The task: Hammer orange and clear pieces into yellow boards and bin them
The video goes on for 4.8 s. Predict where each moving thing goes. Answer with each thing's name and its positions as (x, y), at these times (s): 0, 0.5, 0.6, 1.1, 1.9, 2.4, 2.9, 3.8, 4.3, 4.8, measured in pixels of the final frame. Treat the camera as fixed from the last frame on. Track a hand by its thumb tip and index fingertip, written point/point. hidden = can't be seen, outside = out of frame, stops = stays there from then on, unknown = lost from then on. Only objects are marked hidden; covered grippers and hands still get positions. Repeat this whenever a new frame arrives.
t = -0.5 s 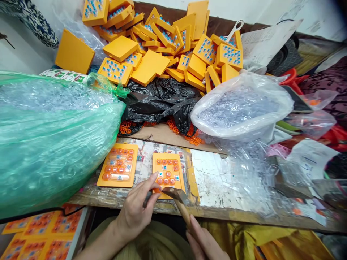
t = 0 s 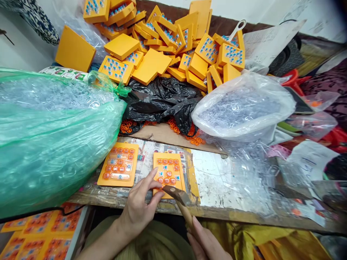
wooden-handled hammer: hidden (210, 200) (213, 192) (205, 181) (208, 182) (195, 182) (194, 189) (185, 194) (206, 181) (205, 176)
small clear plastic cap: hidden hidden hidden hidden hidden hidden (176, 190) (160, 173) hidden hidden
left hand: (159, 189)/(157, 168) (158, 188)/(154, 167) (158, 188)/(154, 167) (148, 145)/(150, 131) (90, 95)/(91, 79) (181, 208)/(197, 195) (169, 201)/(177, 181) (156, 173)/(160, 149) (160, 175)/(153, 158) (172, 167)/(164, 157)

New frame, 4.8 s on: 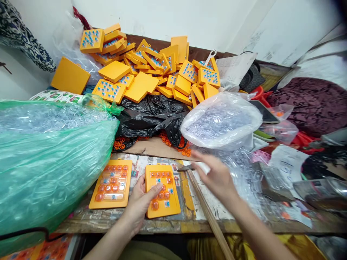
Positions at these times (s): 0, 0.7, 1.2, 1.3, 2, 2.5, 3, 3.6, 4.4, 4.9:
yellow board with orange pieces: (162, 191) (160, 190) (160, 192) (161, 193) (159, 193) (161, 195) (165, 199) (163, 196) (164, 202) (162, 201)
clear plastic cover piece: hidden hidden hidden hidden hidden hidden hidden (219, 189) (159, 193) hidden
left hand: (164, 182)/(157, 172) (160, 185)/(154, 172) (161, 187)/(153, 173) (162, 189)/(153, 173) (158, 191)/(149, 175) (158, 200)/(148, 177) (162, 204)/(151, 180) (162, 192)/(154, 172) (157, 187)/(155, 173) (157, 189)/(153, 174)
right hand: (192, 160)/(188, 153) (190, 158)/(182, 159) (184, 197)/(172, 190) (176, 198)/(171, 190) (172, 197)/(173, 188) (170, 201)/(179, 190) (172, 204)/(182, 195) (222, 190)/(215, 185) (173, 202)/(157, 195) (168, 191)/(175, 172)

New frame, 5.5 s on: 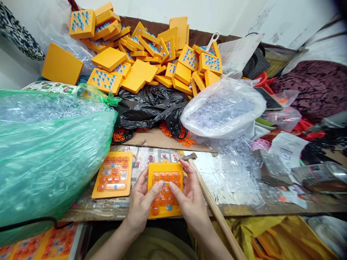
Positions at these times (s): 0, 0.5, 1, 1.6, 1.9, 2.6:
yellow board with orange pieces: (165, 190) (166, 189) (164, 186) (164, 178) stops
clear plastic cover piece: hidden hidden (225, 172) (174, 196) (170, 194) (173, 196)
left hand: (160, 181)/(153, 165) (161, 177)/(154, 167) (156, 174)/(152, 166) (172, 201)/(152, 162) (171, 195)/(148, 164) (171, 197)/(145, 165)
right hand: (171, 180)/(180, 162) (242, 192)/(255, 186) (223, 168)/(223, 165) (177, 195)/(176, 189) (175, 195)/(176, 195) (182, 200)/(181, 196)

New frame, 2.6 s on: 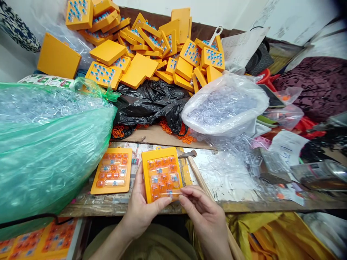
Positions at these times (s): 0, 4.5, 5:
right hand: (182, 197)/(181, 193) (144, 215)/(144, 197) (146, 210)/(149, 204)

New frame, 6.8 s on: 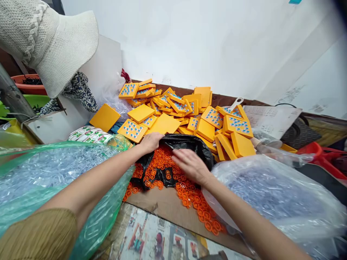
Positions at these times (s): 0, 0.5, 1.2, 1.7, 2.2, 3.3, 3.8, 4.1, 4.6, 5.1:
black plastic bag: (179, 147) (178, 145) (173, 145) (170, 151) (171, 155) stops
green bag of clear pieces: (60, 188) (60, 188) (33, 218) (7, 237) outside hidden hidden hidden outside outside
left hand: (158, 138)/(164, 137) (167, 147)/(173, 142) (130, 146)/(130, 145) (122, 146)/(117, 147) (75, 108)/(69, 113) (133, 135)/(131, 121) outside (40, 250)/(47, 191) outside outside/(7, 233)

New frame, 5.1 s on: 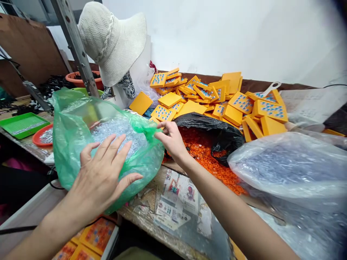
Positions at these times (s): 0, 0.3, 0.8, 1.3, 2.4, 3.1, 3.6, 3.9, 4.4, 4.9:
green bag of clear pieces: (108, 148) (111, 149) (118, 155) hidden (119, 158) stops
yellow board with blue pegs: hidden hidden hidden hidden hidden (272, 125) (266, 112) (221, 184) (205, 214) (204, 214)
left hand: (136, 168)/(131, 146) (125, 181)/(140, 176) unknown
right hand: (155, 133)/(153, 130) (142, 131)/(144, 123) (164, 119)/(164, 118) unknown

